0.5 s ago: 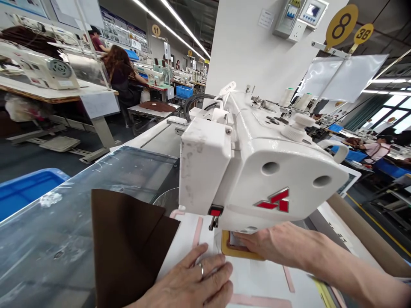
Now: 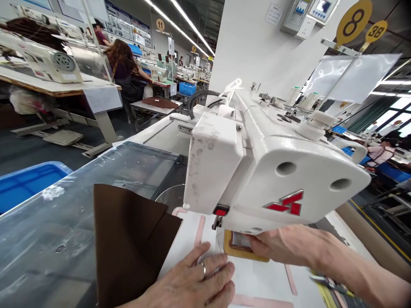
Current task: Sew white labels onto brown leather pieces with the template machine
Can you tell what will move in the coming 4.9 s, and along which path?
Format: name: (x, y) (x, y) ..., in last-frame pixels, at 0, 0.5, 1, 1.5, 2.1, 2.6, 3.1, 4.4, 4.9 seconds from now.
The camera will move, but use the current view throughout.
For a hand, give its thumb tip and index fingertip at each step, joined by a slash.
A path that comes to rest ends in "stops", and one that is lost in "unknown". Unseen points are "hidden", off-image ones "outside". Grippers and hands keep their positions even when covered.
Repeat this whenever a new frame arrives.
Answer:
brown leather piece: (130, 242) (130, 242) (130, 242) (130, 242) (130, 242) (130, 242) (130, 242) (118, 280) (130, 281)
left hand: (228, 294)/(234, 287) (229, 299)/(234, 290) outside/(233, 289) outside/(247, 288) outside/(251, 258) (218, 290)/(248, 256) (223, 305)/(249, 255) (122, 231)/(140, 211) unknown

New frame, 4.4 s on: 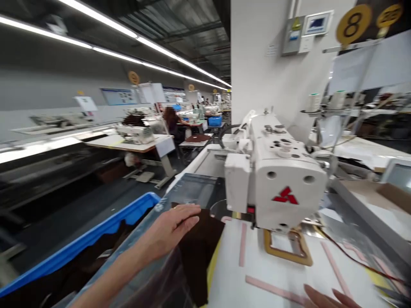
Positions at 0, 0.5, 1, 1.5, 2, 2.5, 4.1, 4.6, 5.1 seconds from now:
brown leather piece: (198, 250) (203, 254) (208, 258) (198, 236) stops

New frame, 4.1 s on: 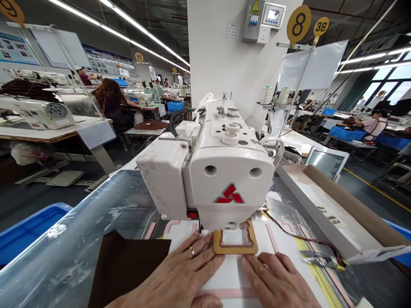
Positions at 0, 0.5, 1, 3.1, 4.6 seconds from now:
brown leather piece: (127, 268) (127, 268) (127, 268) hidden outside
left hand: (219, 303)/(227, 256) (206, 289)/(210, 250) (230, 300)/(239, 283) outside outside/(190, 303)
right hand: (251, 296)/(243, 262) outside/(239, 263) (245, 297)/(240, 241) unknown

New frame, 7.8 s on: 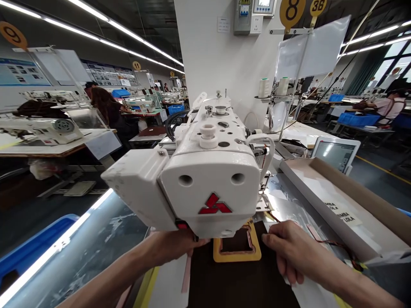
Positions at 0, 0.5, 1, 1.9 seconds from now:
brown leather piece: (239, 274) (240, 272) (240, 283) (237, 269)
right hand: (264, 240)/(273, 254) (269, 234)/(279, 246) (279, 264)/(270, 256) (274, 260)/(261, 241)

